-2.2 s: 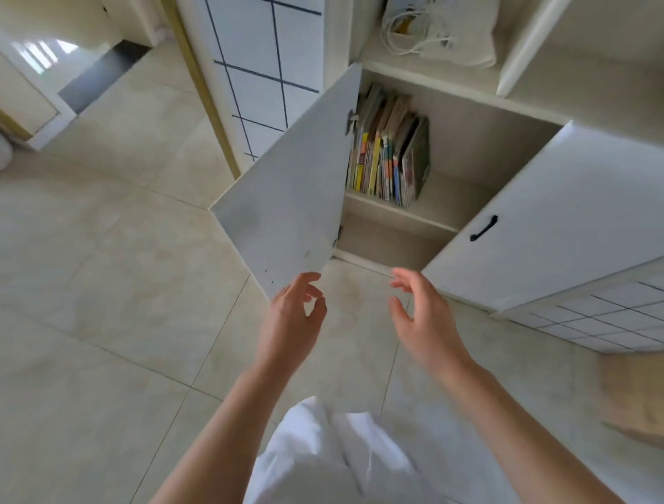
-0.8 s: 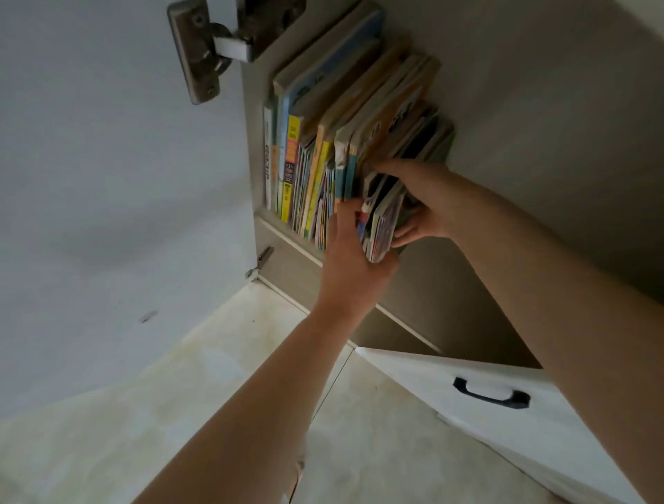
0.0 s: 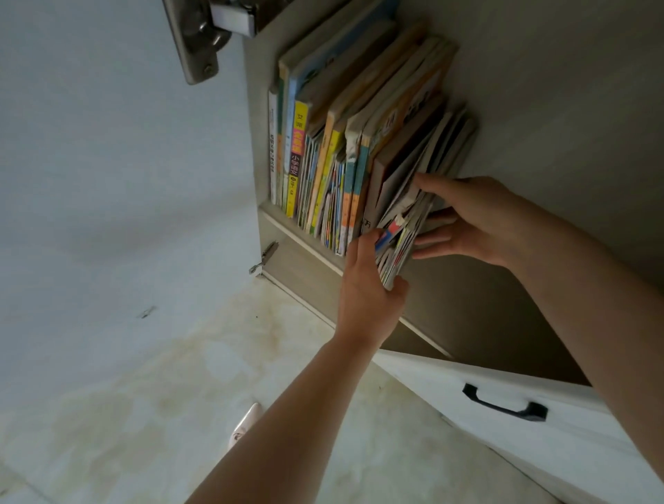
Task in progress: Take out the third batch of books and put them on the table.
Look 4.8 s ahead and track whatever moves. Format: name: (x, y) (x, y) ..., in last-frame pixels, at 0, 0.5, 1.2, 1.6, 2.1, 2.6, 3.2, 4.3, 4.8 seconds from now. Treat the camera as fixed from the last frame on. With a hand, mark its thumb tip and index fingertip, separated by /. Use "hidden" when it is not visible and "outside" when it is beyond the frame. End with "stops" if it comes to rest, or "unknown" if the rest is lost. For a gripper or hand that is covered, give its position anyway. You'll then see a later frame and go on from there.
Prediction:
book stack with dark green Warriors cover: (423, 195) (441, 205) (443, 206) (437, 229) (367, 299) (356, 292) (284, 459) hidden hidden
left hand: (400, 275)/(381, 226) (409, 284)/(395, 241) (419, 275)/(388, 225) (403, 282)/(390, 242) (315, 324)/(312, 295) (309, 316)/(304, 287) (231, 411)/(225, 346) unknown
right hand: (408, 187)/(410, 197) (441, 215)/(437, 216) (436, 213)/(429, 211) (425, 233)/(417, 236) (407, 282)/(403, 241) (385, 302)/(382, 256) (377, 344)/(361, 330) unknown

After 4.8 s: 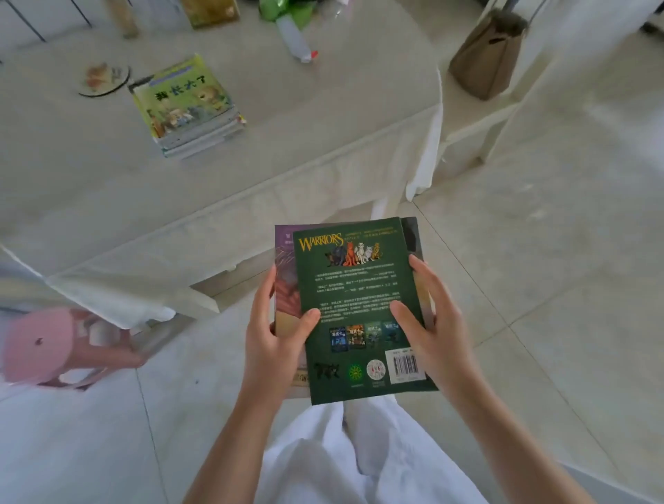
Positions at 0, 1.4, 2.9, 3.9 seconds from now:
book stack with dark green Warriors cover: (358, 309) (282, 160) (312, 164) (226, 138)
left hand: (314, 311)/(280, 266) (207, 98)/(163, 81) (268, 110)/(252, 92) (159, 70)/(155, 72)
right hand: (393, 304)/(407, 260) (262, 85)/(264, 78) (305, 77)/(296, 43) (200, 36)/(209, 51)

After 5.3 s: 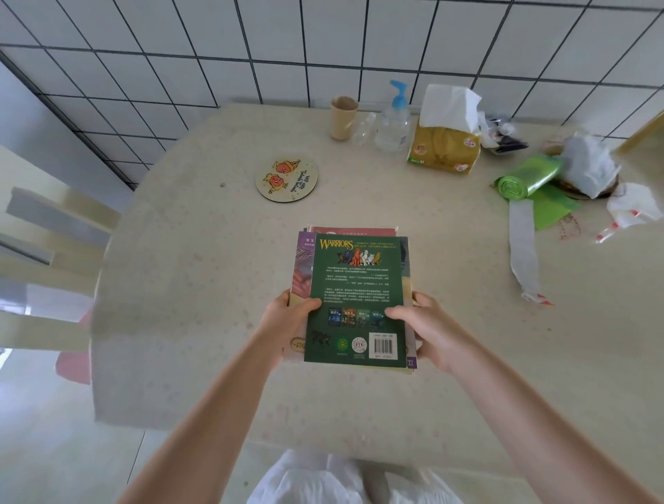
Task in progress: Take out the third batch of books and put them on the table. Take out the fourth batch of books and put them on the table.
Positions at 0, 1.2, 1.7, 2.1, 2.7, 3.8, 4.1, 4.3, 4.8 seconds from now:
book stack with dark green Warriors cover: (354, 299) (333, 261) (333, 261) hidden hidden hidden hidden hidden hidden
left hand: (317, 301)/(313, 300) (441, 492)/(456, 462) outside outside unknown
right hand: (384, 312)/(388, 301) outside outside unknown

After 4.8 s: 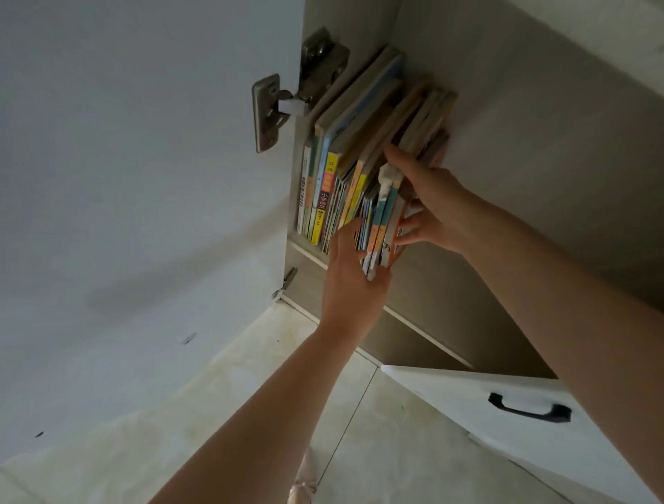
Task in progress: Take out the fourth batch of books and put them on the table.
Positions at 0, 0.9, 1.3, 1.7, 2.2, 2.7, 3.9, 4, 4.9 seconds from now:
book stack with orange covers: (405, 182) (429, 192) (437, 196) (411, 249) (395, 308) (355, 283) outside outside hidden
left hand: (387, 258)/(363, 212) (416, 283)/(397, 228) (429, 264)/(398, 227) (384, 305)/(369, 268) (355, 324)/(343, 296) (340, 308)/(328, 277) unknown
right hand: (376, 147)/(392, 175) (424, 201)/(428, 198) (431, 216)/(430, 217) (411, 252)/(400, 264) (447, 274)/(438, 259) (393, 300)/(399, 252) unknown

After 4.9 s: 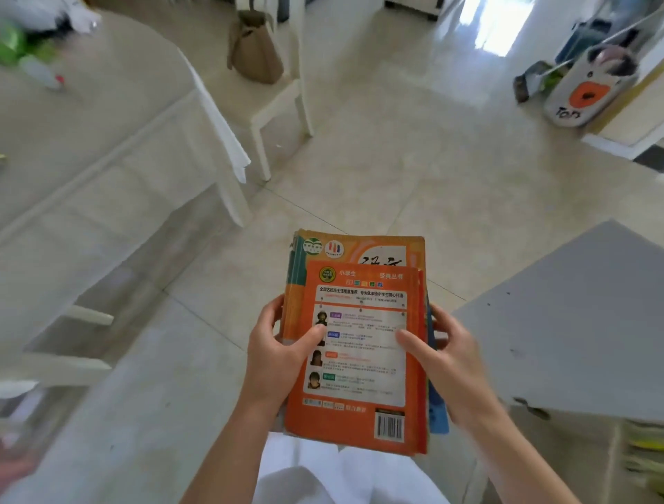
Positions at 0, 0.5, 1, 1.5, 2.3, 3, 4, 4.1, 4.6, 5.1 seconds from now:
book stack with orange covers: (359, 342) (112, 327) (27, 275) outside outside (40, 104) (39, 111) (32, 106) (21, 124) (26, 134)
left hand: (323, 325)/(299, 296) (30, 333)/outside outside outside outside (5, 107)/outside (21, 126)/(1, 120) (10, 118)/outside outside outside
right hand: (395, 329)/(411, 309) (108, 300)/(135, 270) (13, 241)/(33, 229) outside (5, 121)/outside (58, 87)/(16, 48) (44, 81)/(47, 75) (33, 74)/(39, 71) (16, 93)/(29, 100) (16, 100)/(29, 102)

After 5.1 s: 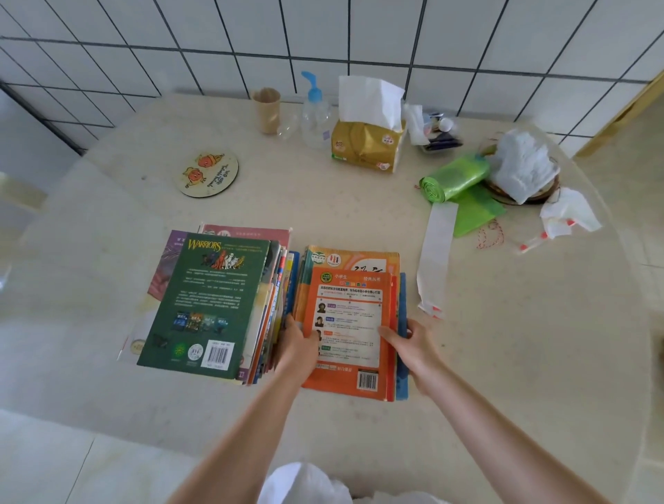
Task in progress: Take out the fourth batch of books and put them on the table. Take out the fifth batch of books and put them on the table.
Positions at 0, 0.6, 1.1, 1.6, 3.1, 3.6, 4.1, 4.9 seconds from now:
left hand: (315, 330)/(301, 320) (317, 343)/(296, 314) (323, 378)/(328, 354) outside unknown
right hand: (380, 322)/(391, 321) (375, 348)/(384, 326) (388, 408)/(392, 383) outside unknown

